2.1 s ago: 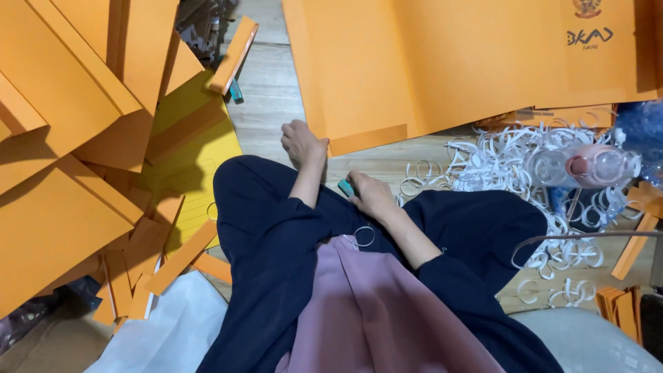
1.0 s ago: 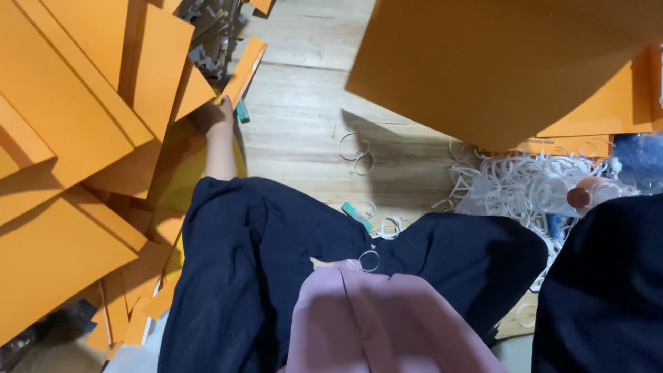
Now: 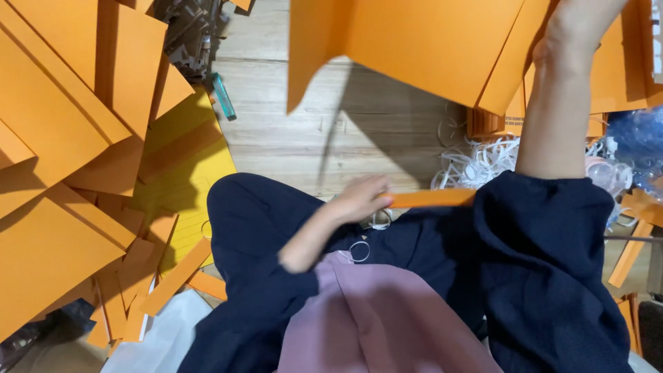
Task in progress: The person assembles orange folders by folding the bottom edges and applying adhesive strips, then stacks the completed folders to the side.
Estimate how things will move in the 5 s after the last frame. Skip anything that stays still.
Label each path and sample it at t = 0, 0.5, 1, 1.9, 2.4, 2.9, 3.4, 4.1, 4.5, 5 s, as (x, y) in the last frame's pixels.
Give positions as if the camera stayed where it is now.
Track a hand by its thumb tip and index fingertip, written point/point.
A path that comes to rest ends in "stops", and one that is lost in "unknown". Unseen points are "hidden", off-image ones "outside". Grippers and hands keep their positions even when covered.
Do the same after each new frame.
orange folder with printed logo: hidden (373, 79) (336, 64) (317, 90) (338, 112) stops
orange adhesive paper strip: (430, 198) (376, 230) (346, 184) (323, 105) (322, 116) (389, 136) (395, 144) (381, 160) stops
left hand: (391, 197)/(391, 192) (326, 225)/(321, 226) (319, 208)/(317, 209) (316, 144)/(308, 145) (345, 141)/(340, 144) (341, 141)/(336, 137) (360, 154)/(355, 152) (343, 165)/(339, 162) (343, 169)/(341, 163) (344, 172)/(343, 165)

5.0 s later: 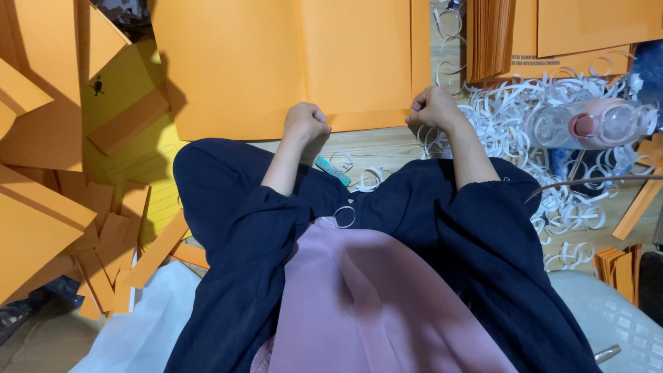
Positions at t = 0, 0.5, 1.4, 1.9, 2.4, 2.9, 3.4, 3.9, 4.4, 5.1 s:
left hand: (327, 132)/(326, 124) (327, 132)/(326, 124) (323, 130)/(326, 126) (323, 129)/(326, 125) (352, 141)/(367, 126) (342, 143)/(346, 126) (334, 123)/(340, 120) (334, 120)/(339, 119) (329, 121)/(338, 119) (329, 116)/(339, 115)
right hand: (408, 122)/(415, 121) (408, 122)/(415, 120) (407, 120)/(415, 119) (407, 120)/(414, 119) (412, 116)/(418, 116) (412, 115)/(420, 112) (325, 170)/(330, 155) (371, 169)/(371, 164) (332, 176)/(329, 171) (341, 191)/(324, 167)

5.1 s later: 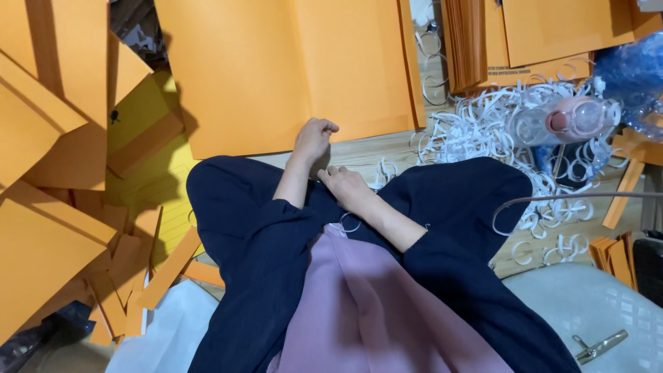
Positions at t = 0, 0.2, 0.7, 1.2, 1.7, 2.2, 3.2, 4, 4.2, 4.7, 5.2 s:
orange folder with printed logo: (298, 70) (298, 70) (298, 70) (298, 70) (298, 70) (305, 70) (305, 60) (118, 59) (81, 36) outside outside
orange folder with printed logo: (565, 29) (565, 29) (565, 29) (565, 29) (565, 29) (565, 29) (565, 29) (565, 29) (565, 29) (565, 29) outside
small teal lighter: hidden hidden (349, 129) (402, 120) (341, 137) (346, 197) stops
left hand: (328, 130)/(336, 129) (328, 129)/(336, 129) (324, 127)/(331, 126) (323, 128)/(330, 125) (322, 119)/(327, 118) (277, 128)/(258, 145) (284, 128)/(249, 124) outside unknown
right hand: (343, 198)/(326, 176) (339, 194)/(331, 179) (349, 140)/(353, 136) (399, 129)/(408, 127) (344, 147)/(349, 141) (388, 128)/(402, 101) (378, 140)/(376, 126) (387, 148)/(389, 123) (371, 154)/(373, 125) (474, 48)/(476, 43) (524, 51)/(526, 56)

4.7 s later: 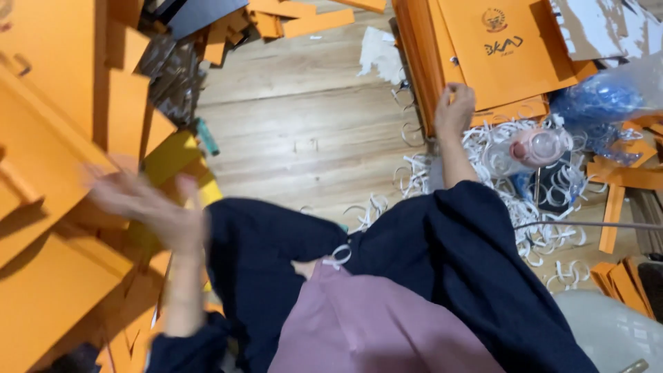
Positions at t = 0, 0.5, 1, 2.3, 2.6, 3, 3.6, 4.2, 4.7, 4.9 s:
orange folder with printed logo: (506, 50) (516, 38) (502, 53) (370, 117) (323, 105) (315, 122) (374, 113) stops
orange adhesive paper strip: (179, 301) (179, 301) (179, 301) (179, 301) (179, 301) (179, 301) (179, 301) (179, 301) (182, 297) (188, 326)
left hand: (178, 176)/(125, 166) (286, 182)/(276, 159) (285, 185)/(284, 171) (311, 158)/(294, 130) (273, 143)/(276, 138) (276, 146)/(280, 142) (279, 155)/(272, 124) (289, 157)/(282, 132) (187, 311)/(173, 296) (162, 308)/(165, 306)
right hand: (447, 92)/(448, 89) (497, 94)/(499, 98) (478, 98)/(482, 98) (521, 46)/(512, 24) (378, 39)/(384, 5) (301, 165)/(304, 144) (413, 99)/(430, 84) (323, 157)/(329, 127) (298, 151)/(292, 135) (242, 202)/(232, 194)

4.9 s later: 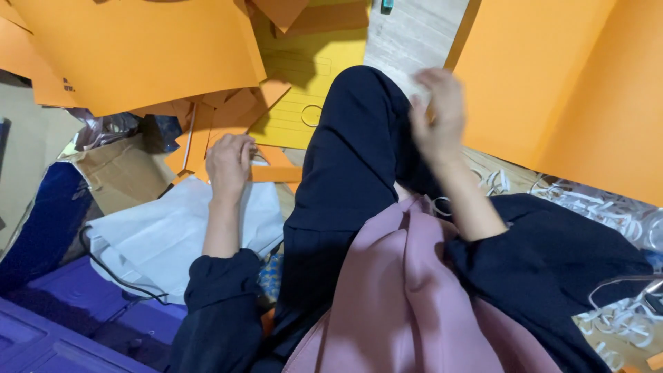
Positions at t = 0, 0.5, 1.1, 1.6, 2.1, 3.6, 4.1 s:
orange adhesive paper strip: (264, 174) (275, 164) (342, 136) (399, 99) (398, 96) (412, 61) (409, 71)
left hand: (251, 143)/(254, 143) (257, 152)/(262, 151) (307, 145)/(276, 107) (353, 119)/(355, 119) (369, 113)/(368, 112) (385, 67)/(384, 71) (397, 67)/(395, 70)
right hand: (412, 96)/(410, 80) (303, 165)/(299, 146) (360, 136)/(361, 129) (401, 107)/(403, 96) (378, 111)/(380, 113) (407, 68)/(404, 65) (414, 69)/(414, 69)

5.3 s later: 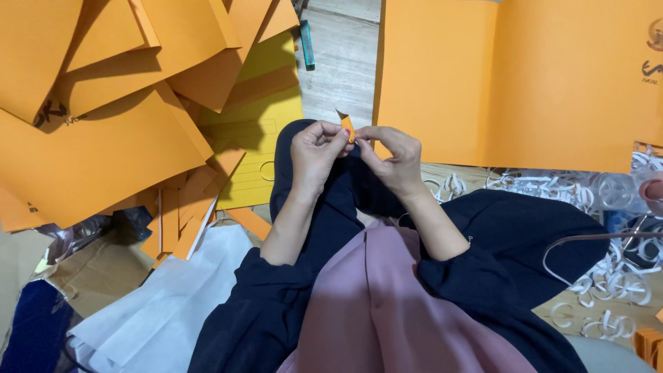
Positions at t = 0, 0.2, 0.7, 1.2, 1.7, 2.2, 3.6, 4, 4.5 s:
orange adhesive paper strip: (347, 126) (356, 122) (345, 47) (346, 37) stops
orange adhesive paper strip: (250, 222) (250, 222) (250, 222) (250, 222) (250, 222) (250, 222) (381, 150) (377, 146) (372, 155)
white tape backing strip: (355, 135) (364, 135) (596, 106) (411, 236) hidden hidden hidden hidden hidden
left hand: (347, 131)/(346, 130) (352, 132)/(351, 131) (307, 81)/(305, 84) (297, 64)/(295, 60) (259, 187)/(241, 179) (248, 219)/(250, 193) (335, 169)/(332, 151) (323, 170)/(324, 153) (321, 164)/(333, 156)
right hand: (358, 138)/(356, 135) (367, 137)/(367, 134) (588, 117)/(590, 111) (427, 237)/(420, 236) (474, 180)/(478, 179) (445, 180)/(447, 173) (412, 144)/(416, 139) (417, 141)/(416, 144) (417, 151)/(411, 151)

